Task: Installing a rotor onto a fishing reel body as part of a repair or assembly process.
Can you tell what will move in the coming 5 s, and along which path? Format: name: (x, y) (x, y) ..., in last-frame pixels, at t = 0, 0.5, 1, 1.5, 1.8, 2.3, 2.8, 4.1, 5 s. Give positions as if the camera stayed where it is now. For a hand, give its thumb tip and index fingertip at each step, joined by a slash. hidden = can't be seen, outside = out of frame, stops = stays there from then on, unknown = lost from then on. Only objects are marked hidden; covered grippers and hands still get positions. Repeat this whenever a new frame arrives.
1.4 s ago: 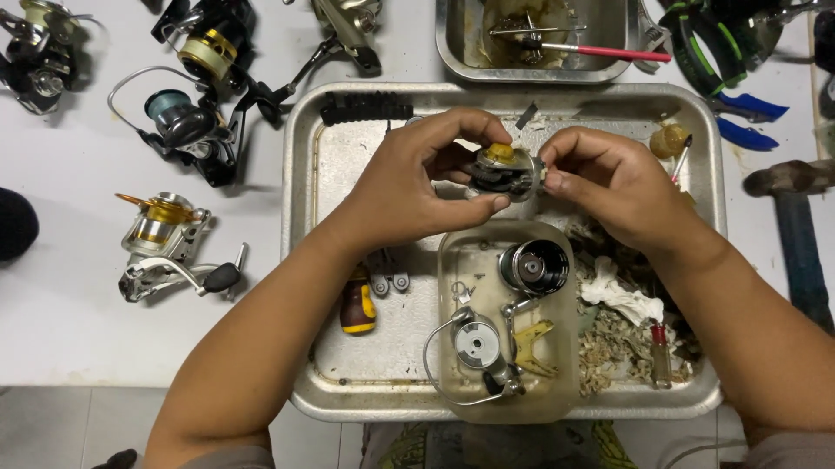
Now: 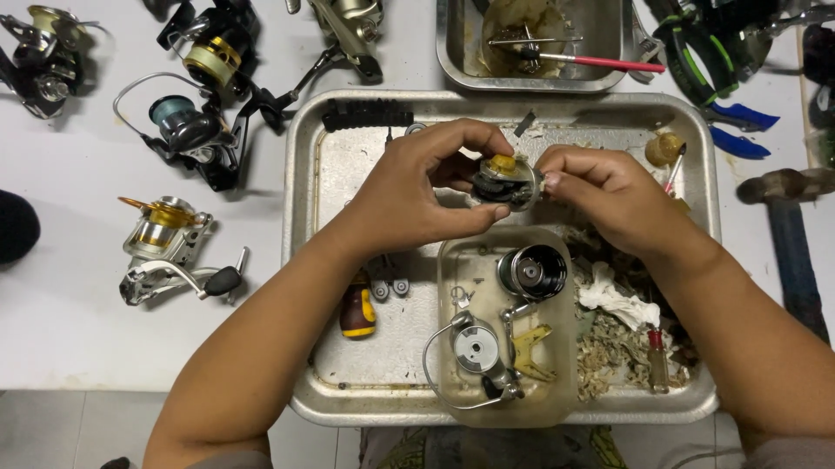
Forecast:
crumpled white tissue: (616, 298) (616, 298) (616, 298) (616, 298) (616, 298) (616, 298) (616, 298) (616, 298) (690, 327)
right hand: (543, 180)/(543, 200) (546, 176)/(541, 195) (547, 174)/(545, 202) (549, 178)/(538, 196) (545, 192)/(539, 188) (544, 185)/(538, 193) (545, 178)/(539, 197) (700, 142)/(687, 125) (741, 352)/(733, 333)

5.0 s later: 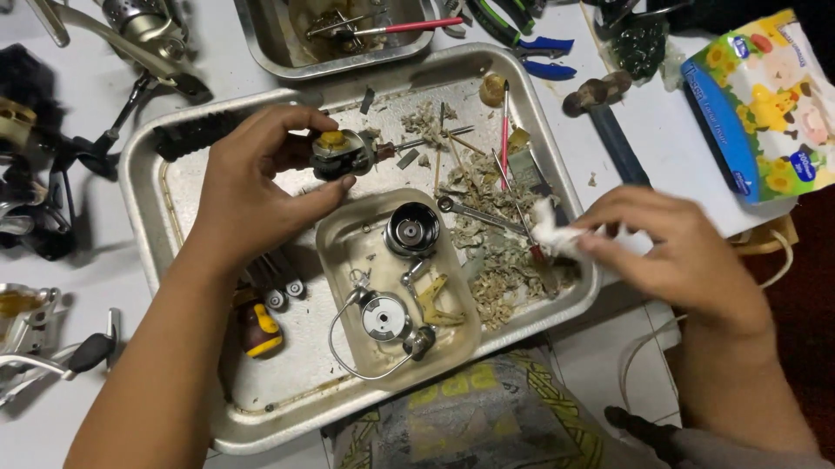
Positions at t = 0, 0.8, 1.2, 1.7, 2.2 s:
crumpled white tissue: (556, 234) (527, 330) stops
left hand: (349, 179)/(332, 134) (343, 178)/(326, 130) (340, 182)/(324, 134) (334, 183)/(319, 130) (335, 194)/(327, 144)
right hand: (588, 238)/(582, 226) (503, 193)/(498, 181) (500, 197)/(500, 186) (502, 189)/(491, 169) (507, 184)/(508, 166)

